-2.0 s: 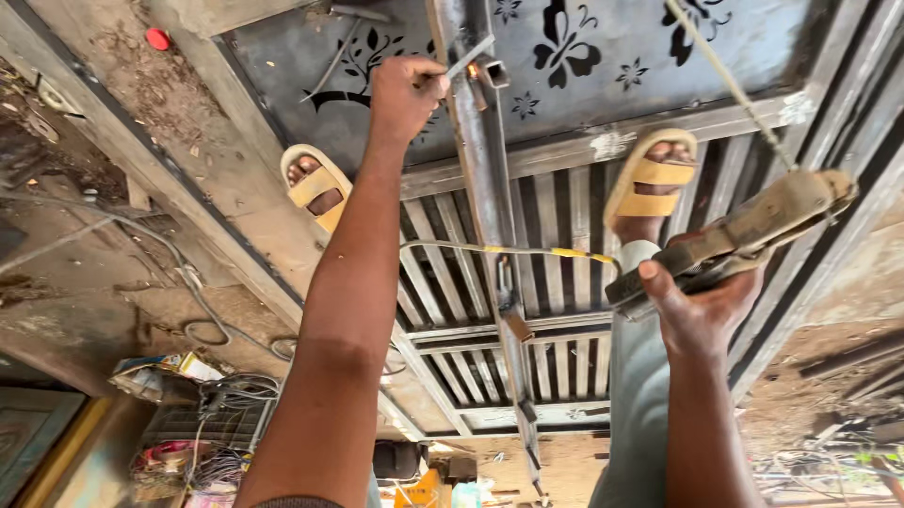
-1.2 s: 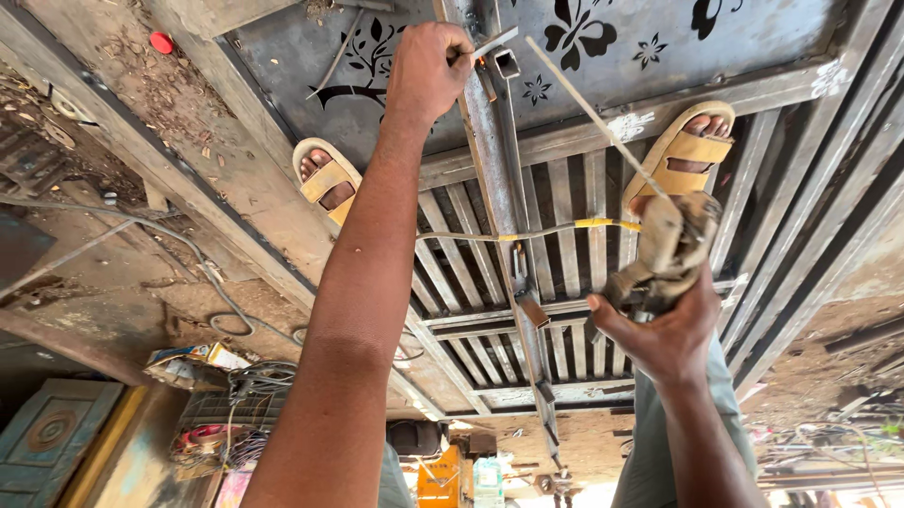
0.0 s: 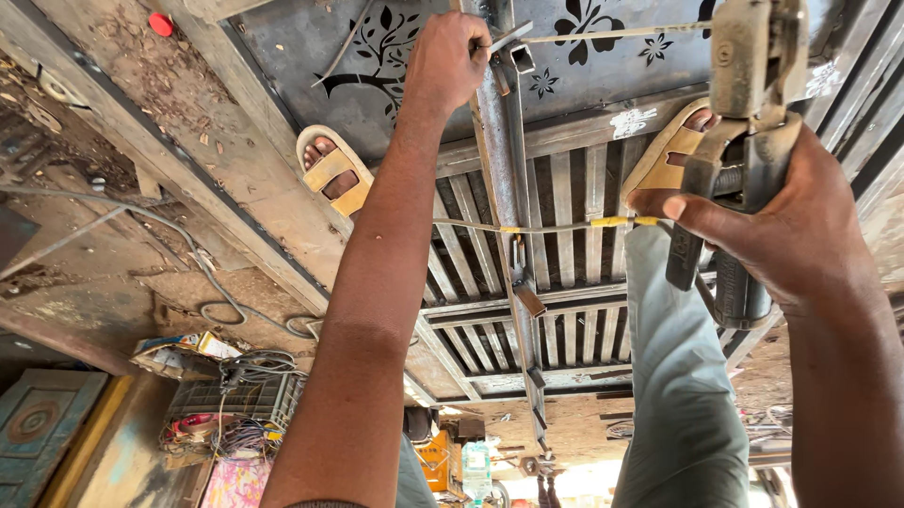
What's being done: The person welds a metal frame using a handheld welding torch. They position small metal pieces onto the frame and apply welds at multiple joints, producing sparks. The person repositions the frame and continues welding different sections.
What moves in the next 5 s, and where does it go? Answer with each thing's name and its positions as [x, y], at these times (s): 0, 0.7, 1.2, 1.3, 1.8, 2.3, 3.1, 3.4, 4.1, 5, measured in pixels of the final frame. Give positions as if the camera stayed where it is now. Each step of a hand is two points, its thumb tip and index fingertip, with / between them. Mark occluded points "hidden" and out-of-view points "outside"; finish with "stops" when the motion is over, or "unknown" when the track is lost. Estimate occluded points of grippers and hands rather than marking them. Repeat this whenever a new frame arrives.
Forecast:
welding electrode holder: [746, 141] [751, 148] [745, 136] [775, 154] [734, 203] [602, 346] [573, 262] [576, 262] [568, 266] [684, 251]
left hand: [485, 51]/[486, 45] [474, 59]/[484, 32] [483, 56]/[487, 52] [487, 57]/[492, 44] [491, 59]/[489, 51] [460, 234]/[462, 234] [565, 281]/[583, 258] [563, 282]/[584, 259] [573, 294]/[576, 262] [619, 321]/[619, 266]
right hand: [678, 210]/[740, 147] [680, 213]/[737, 141] [677, 204]/[721, 136] [683, 209]/[749, 143] [660, 265]/[722, 199] [597, 345]/[598, 317] [571, 280]/[586, 264] [575, 280]/[589, 260] [572, 276]/[584, 264] [627, 292]/[709, 213]

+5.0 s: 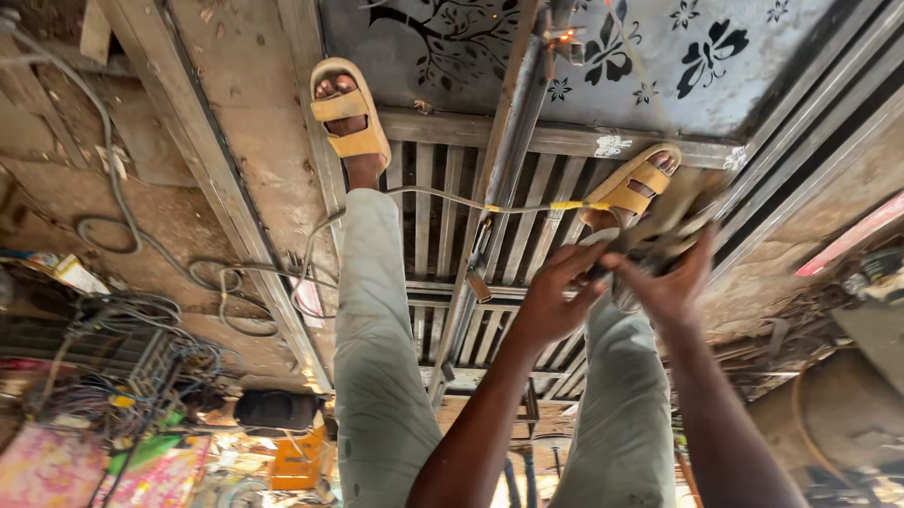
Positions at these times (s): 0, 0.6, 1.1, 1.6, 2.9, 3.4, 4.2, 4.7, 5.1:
welding electrode holder: [661, 237] [763, 158] [745, 142] [749, 141] [749, 132] [754, 123] [763, 114] [752, 119] [747, 119]
left hand: [605, 281]/[604, 243] [733, 224]/[717, 167] [738, 210]/[711, 164] [739, 211]/[716, 161] [737, 195]/[712, 144] [743, 184]/[719, 134] [758, 179]/[732, 125] [746, 179]/[726, 133] [735, 178]/[709, 133]
right hand: [610, 263]/[683, 212] [708, 188]/[752, 144] [697, 178]/[735, 129] [697, 177]/[741, 130] [702, 163]/[738, 114] [711, 155]/[739, 111] [716, 153]/[745, 105] [712, 151]/[733, 114] [708, 151]/[732, 111]

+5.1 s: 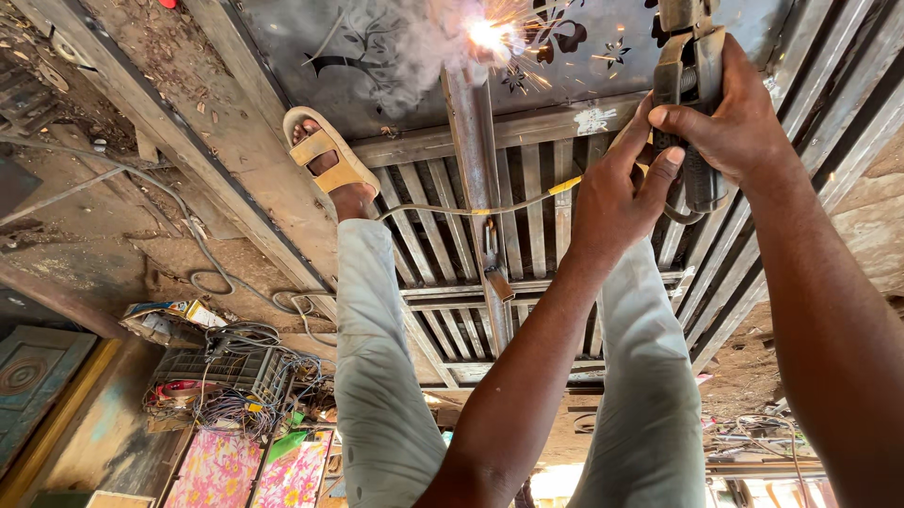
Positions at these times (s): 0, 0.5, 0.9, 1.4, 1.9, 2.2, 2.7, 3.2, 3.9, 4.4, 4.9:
welding electrode holder: [689, 68] [686, 73] [690, 68] [749, 138] [771, 144] [758, 175] [762, 157] [774, 128] [763, 106] [735, 301] [503, 342]
short metal rod: [490, 237] [490, 237] [490, 237] [490, 237] [490, 237] [498, 225] [508, 222] [504, 220] [358, 227] [152, 238] outside
left hand: [680, 149]/[647, 96] [678, 158]/[646, 99] [681, 148]/[655, 95] [582, 250]/[584, 226] [503, 248]/[496, 238] [517, 237]/[494, 233] [495, 186]/[474, 186] [487, 170]/[471, 172] [489, 194]/[479, 196] [223, 215]/[227, 217] [81, 259]/[97, 250]
right hand: [654, 117]/[679, 59] [653, 126]/[686, 52] [654, 120]/[682, 56] [668, 170]/[764, 145] [697, 179]/[821, 151] [711, 176]/[811, 144] [699, 177]/[834, 127] [696, 167]/[840, 109] [679, 154]/[828, 117] [621, 304]/[809, 291] [429, 357]/[515, 321]

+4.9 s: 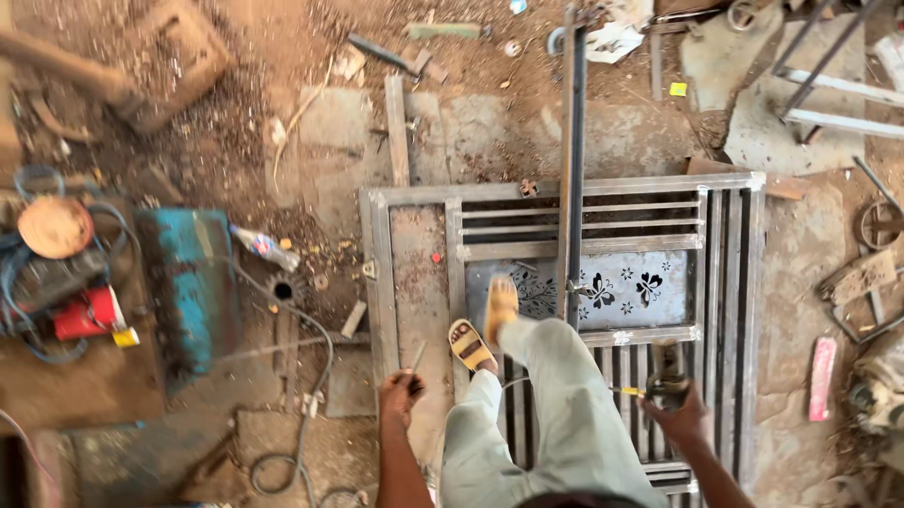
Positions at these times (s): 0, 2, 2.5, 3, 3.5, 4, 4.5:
welding electrode holder: [668, 378] [608, 44] [636, 8] outside outside outside outside
short metal rod: [417, 360] hidden outside outside outside outside outside
left hand: [411, 361]/[413, 360] [572, 31]/[572, 35] [571, 39]/[570, 43] [567, 53]/[563, 52] [574, 48]/[566, 48] [576, 40]/[573, 42] [580, 34]/[579, 40]
right hand: [633, 396]/[667, 374] [578, 39]/[608, 40] [605, 7]/[635, 11] outside outside outside outside/[637, 1]

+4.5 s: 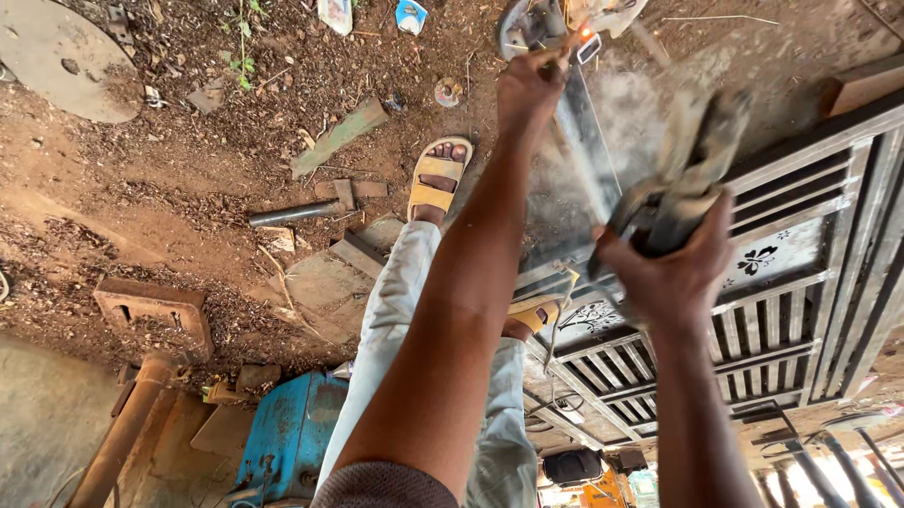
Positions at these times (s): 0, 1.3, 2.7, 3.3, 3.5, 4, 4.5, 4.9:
welding electrode holder: [681, 190] [522, 156] [529, 155] [528, 153] [526, 158] stops
left hand: [564, 56]/[564, 54] [505, 205]/[485, 166] [507, 201]/[491, 163] [504, 194]/[490, 157] [501, 202]/[487, 166] stops
right hand: [605, 229]/[674, 188] [516, 189]/[540, 176] [507, 182]/[543, 170] [507, 181]/[540, 170] [506, 189]/[540, 177] [501, 189]/[537, 178] [503, 191]/[541, 181] [502, 195]/[543, 183]

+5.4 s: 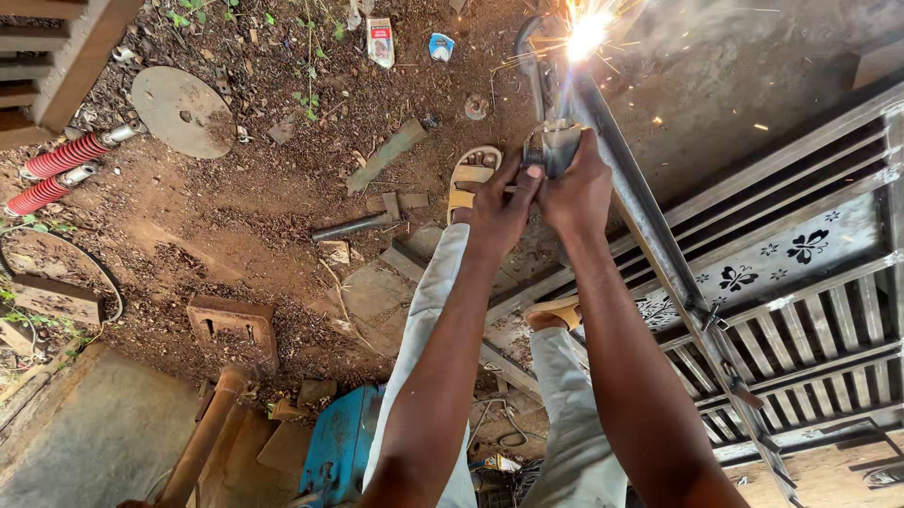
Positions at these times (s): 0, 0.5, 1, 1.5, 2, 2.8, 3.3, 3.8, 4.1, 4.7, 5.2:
welding electrode holder: [557, 134] [557, 128] [558, 123] [561, 113] [485, 195] [548, 204] [552, 192] stops
left hand: [536, 172]/[523, 149] [536, 164]/[525, 140] [536, 159]/[525, 137] [541, 146]/[530, 124] [505, 212]/[476, 190] [558, 205]/[553, 191] [562, 191]/[565, 176] [562, 186]/[563, 171] [560, 185]/[559, 170] stops
right hand: [538, 153]/[566, 144] [540, 147]/[568, 139] [542, 144]/[568, 138] [544, 139]/[573, 126] [500, 224]/[505, 185] [573, 231]/[562, 188] [575, 221]/[561, 178] [578, 224]/[564, 176] [575, 222]/[563, 175] stops

